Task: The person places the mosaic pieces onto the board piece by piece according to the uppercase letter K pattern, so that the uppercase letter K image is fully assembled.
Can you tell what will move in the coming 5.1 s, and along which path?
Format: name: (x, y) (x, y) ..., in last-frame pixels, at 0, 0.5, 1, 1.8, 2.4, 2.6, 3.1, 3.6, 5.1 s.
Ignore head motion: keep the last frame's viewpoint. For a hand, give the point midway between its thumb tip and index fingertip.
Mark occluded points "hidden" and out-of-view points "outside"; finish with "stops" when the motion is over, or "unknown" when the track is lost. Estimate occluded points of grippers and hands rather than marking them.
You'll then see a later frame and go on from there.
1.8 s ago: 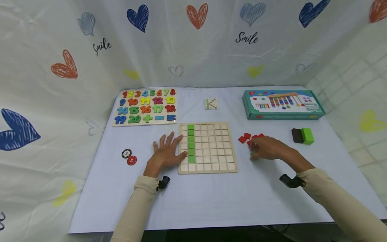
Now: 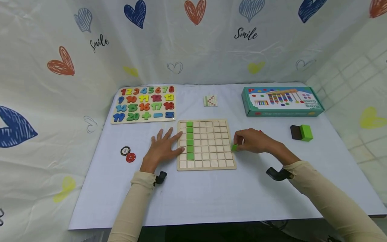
green square mosaic tile: (235, 148) (192, 158) (190, 165) stops
red square mosaic tile: (260, 133) (260, 133) (260, 133) (260, 133) (262, 132) (263, 132) (264, 131) (253, 125) (216, 124)
right hand: (241, 148) (199, 157) (197, 163) (219, 145) (263, 137) (264, 136) (267, 136) (254, 128) (219, 123)

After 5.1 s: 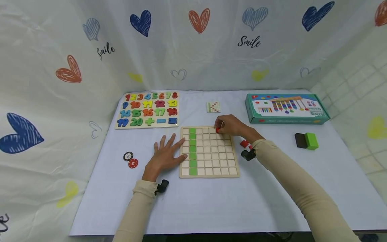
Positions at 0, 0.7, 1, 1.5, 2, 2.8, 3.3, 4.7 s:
red square mosaic tile: (258, 141) (258, 141) (258, 139) (258, 139) (258, 137) (217, 133) (213, 136) (212, 136)
right hand: (222, 129) (255, 139) (263, 140) (263, 139) (264, 139) (225, 133) (219, 135) (244, 133)

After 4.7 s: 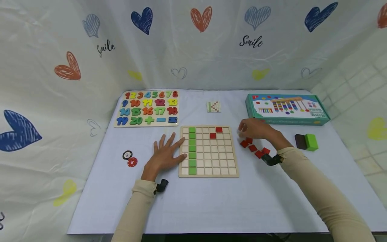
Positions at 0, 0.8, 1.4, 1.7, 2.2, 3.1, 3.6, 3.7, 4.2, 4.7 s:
red square mosaic tile: (249, 140) (248, 139) (249, 139) (249, 139) (226, 131) (205, 143) stops
right hand: (245, 133) (254, 140) (255, 140) (254, 140) (233, 130) (210, 144) (220, 134) (229, 132) (251, 142) (249, 145)

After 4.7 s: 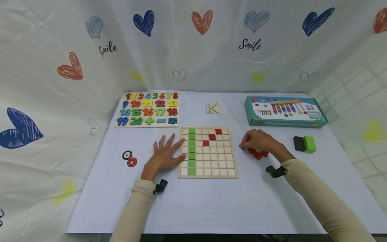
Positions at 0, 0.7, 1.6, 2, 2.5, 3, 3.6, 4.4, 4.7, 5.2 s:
red square mosaic tile: (242, 146) (241, 143) (198, 148) stops
right hand: (248, 146) (246, 143) (203, 149) (205, 148) (206, 146) (237, 140) (266, 154) stops

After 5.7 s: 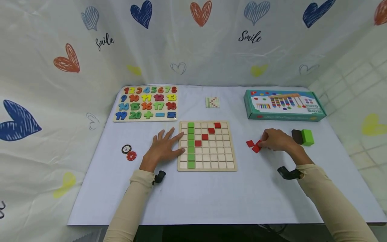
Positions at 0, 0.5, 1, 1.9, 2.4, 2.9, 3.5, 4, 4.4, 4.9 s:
red square mosaic tile: (259, 143) (253, 137) (221, 138) (205, 150) stops
red square mosaic tile: (250, 143) (250, 143) (250, 143) (250, 143) (249, 143) (249, 143) (250, 140) (250, 141) (242, 137) (214, 154)
right hand: (267, 144) (261, 137) (229, 138) (211, 149) (230, 136) (254, 142) (255, 142) (256, 141) (249, 136) (221, 153)

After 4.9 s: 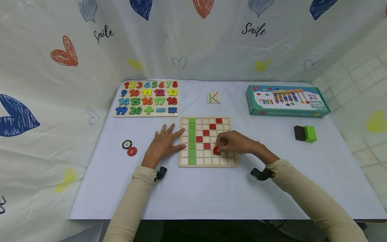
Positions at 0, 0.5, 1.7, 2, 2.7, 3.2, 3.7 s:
red square mosaic tile: (258, 145) (258, 145) (258, 144) (257, 144) (258, 144) (255, 145) (225, 156)
right hand: (223, 150) (220, 152) (266, 147) (265, 147) (264, 146) (261, 145) (233, 156)

